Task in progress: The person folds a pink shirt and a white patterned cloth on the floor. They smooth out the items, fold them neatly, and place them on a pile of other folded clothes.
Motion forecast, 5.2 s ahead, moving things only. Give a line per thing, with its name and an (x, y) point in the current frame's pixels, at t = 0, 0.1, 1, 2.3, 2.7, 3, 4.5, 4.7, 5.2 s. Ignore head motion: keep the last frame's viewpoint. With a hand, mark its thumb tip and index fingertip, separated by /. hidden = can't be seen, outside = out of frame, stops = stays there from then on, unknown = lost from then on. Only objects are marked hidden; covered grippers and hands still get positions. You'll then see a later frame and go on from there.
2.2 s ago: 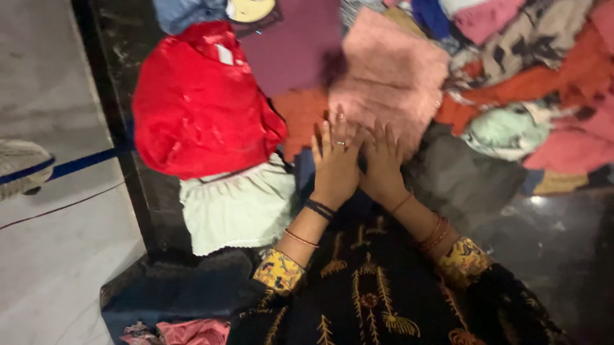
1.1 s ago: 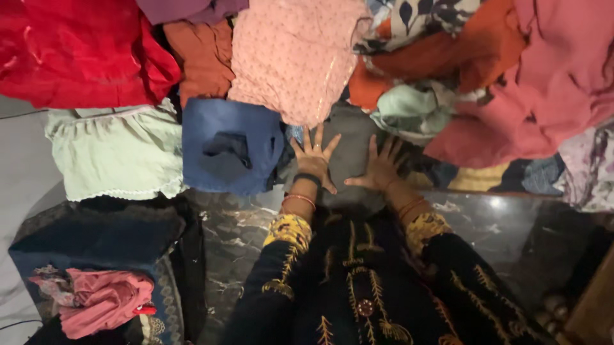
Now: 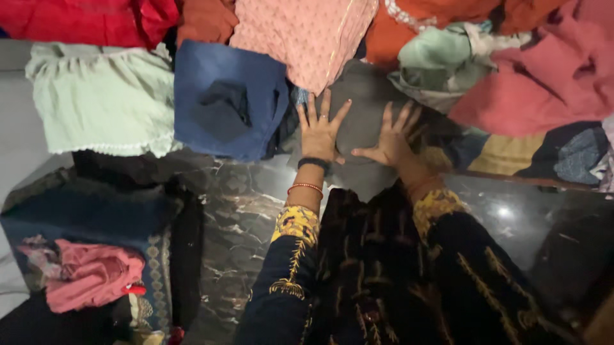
coral pink polo shirt: (547, 77) (547, 77) (569, 65) (492, 199) (521, 291) (505, 247) (549, 211) (533, 207) (528, 296)
left hand: (340, 161)/(348, 101) (341, 154)/(338, 108) (513, 219)/(538, 176) outside/(377, 336) outside/(386, 325) outside/(374, 303) (524, 323)/(510, 309) (451, 305)/(447, 301) outside
right hand: (351, 153)/(390, 97) (356, 149)/(392, 96) outside/(613, 68) outside (612, 254)/outside (586, 266)/(570, 236) (507, 312)/(512, 274) outside/(610, 243) unknown

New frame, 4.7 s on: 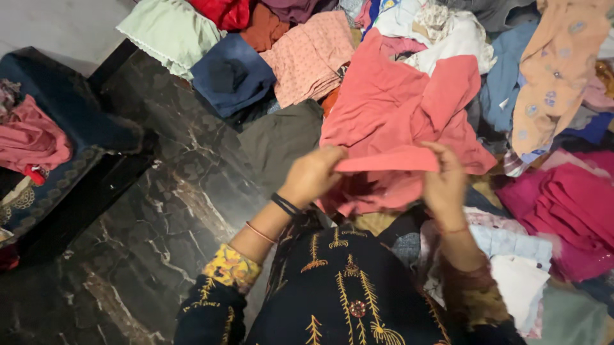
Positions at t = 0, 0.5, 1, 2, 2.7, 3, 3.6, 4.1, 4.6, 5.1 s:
coral pink polo shirt: (398, 125) (382, 118) (308, 46) (248, 174) (226, 134) (288, 279) (304, 213) (327, 98) outside (372, 104)
left hand: (343, 173)/(344, 157) (179, 69)/(174, 57) outside/(10, 70) (102, 212)/(100, 205) (80, 245)/(57, 248) (180, 300)/(171, 296) (128, 268)/(108, 260) (115, 27)/(123, 22) outside (267, 176)/(264, 168)
right hand: (422, 156)/(420, 141) (576, 94)/(572, 71) unknown

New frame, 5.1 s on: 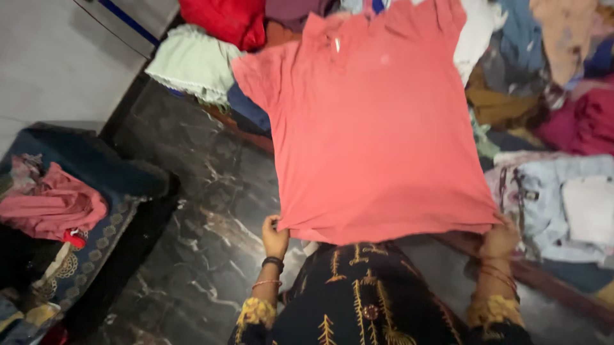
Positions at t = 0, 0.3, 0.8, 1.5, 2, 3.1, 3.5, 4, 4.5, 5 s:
coral pink polo shirt: (376, 129) (394, 152) (414, 123) (410, 123) (387, 115) (382, 103) (382, 103) (381, 108) (381, 113) (380, 117)
left hand: (284, 226)/(280, 219) (305, 259)/(303, 243) (309, 271)/(302, 257) (350, 112)/(351, 109) (342, 83)/(342, 78) (342, 70)/(343, 68) (340, 73)/(342, 70) (340, 80)/(342, 79) (342, 91)/(340, 91) (339, 99)/(340, 98)
right hand: (503, 221)/(501, 207) (505, 244)/(506, 231) (449, 209)/(464, 204) (365, 109)/(373, 97) (352, 82)/(361, 78) (351, 77)/(351, 78) (351, 80)/(349, 79) (345, 82)/(347, 81) (341, 84)/(344, 83) (337, 82)/(341, 82)

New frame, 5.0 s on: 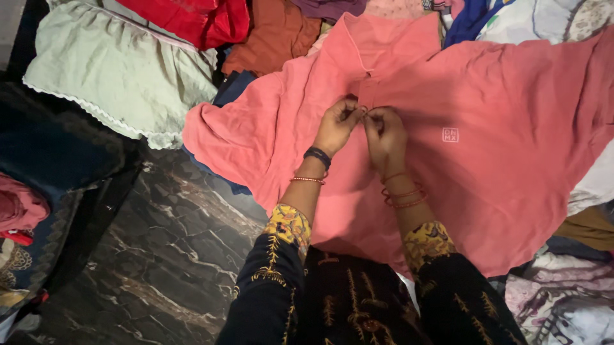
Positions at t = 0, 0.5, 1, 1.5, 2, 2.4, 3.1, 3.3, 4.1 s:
coral pink polo shirt: (413, 153) (417, 155) (420, 157) (421, 159) (423, 163) (421, 164) (418, 170) stops
left hand: (361, 112)/(362, 110) (369, 113)/(363, 109) (368, 107)/(369, 106) (363, 111)/(365, 110) (366, 112)/(368, 109) (363, 112)/(366, 117) (359, 118)/(364, 122) (359, 120)/(362, 126) (354, 119)/(359, 123)
right hand: (366, 118)/(371, 116) (366, 122)/(371, 115) (369, 118)/(374, 116) (373, 121)/(378, 114) (370, 126)/(375, 118) (370, 125)/(379, 112) (371, 126)/(369, 121) (371, 127)/(371, 122) (364, 134)/(369, 124)

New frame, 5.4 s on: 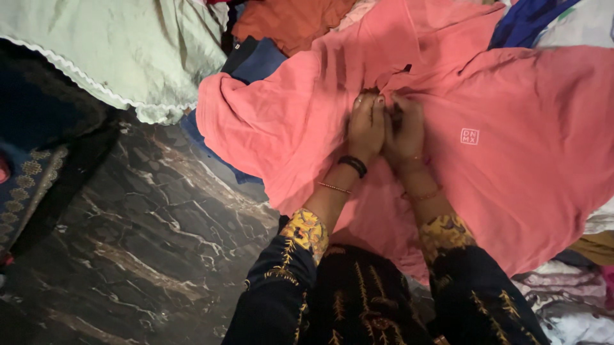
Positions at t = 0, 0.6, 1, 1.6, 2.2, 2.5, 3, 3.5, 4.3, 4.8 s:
coral pink polo shirt: (428, 156) (436, 155) (433, 148) (431, 150) (431, 148) (431, 147) (431, 142) (434, 145) (421, 154) (462, 254)
left hand: (379, 100)/(381, 102) (387, 101)/(388, 110) (384, 100)/(385, 108) (379, 100)/(385, 98) (382, 97)/(389, 101) (384, 97)/(384, 99) (391, 93)/(390, 98) (396, 102)/(392, 100) (393, 59)/(387, 48) (428, 174)/(435, 160)
right hand: (386, 114)/(395, 97) (395, 113)/(403, 97) (394, 114)/(400, 99) (389, 118)/(400, 97) (392, 115)/(401, 96) (389, 115)/(400, 99) (411, 107)/(422, 95) (417, 83)/(428, 54) (418, 107)/(429, 88) (499, 240)/(510, 235)

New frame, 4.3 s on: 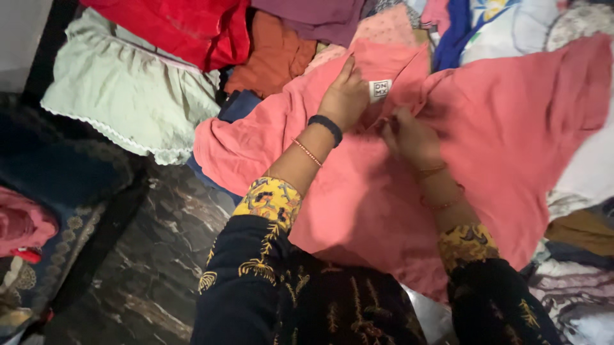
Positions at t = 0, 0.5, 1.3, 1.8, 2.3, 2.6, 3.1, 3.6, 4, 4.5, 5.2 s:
coral pink polo shirt: (398, 168) (428, 230) outside outside outside outside outside outside (468, 339) outside outside
left hand: (361, 97)/(356, 91) (374, 152)/(376, 141) outside outside outside outside outside outside outside outside outside
right hand: (385, 128)/(391, 112) (445, 202)/(450, 195) outside outside outside outside outside outside outside outside outside

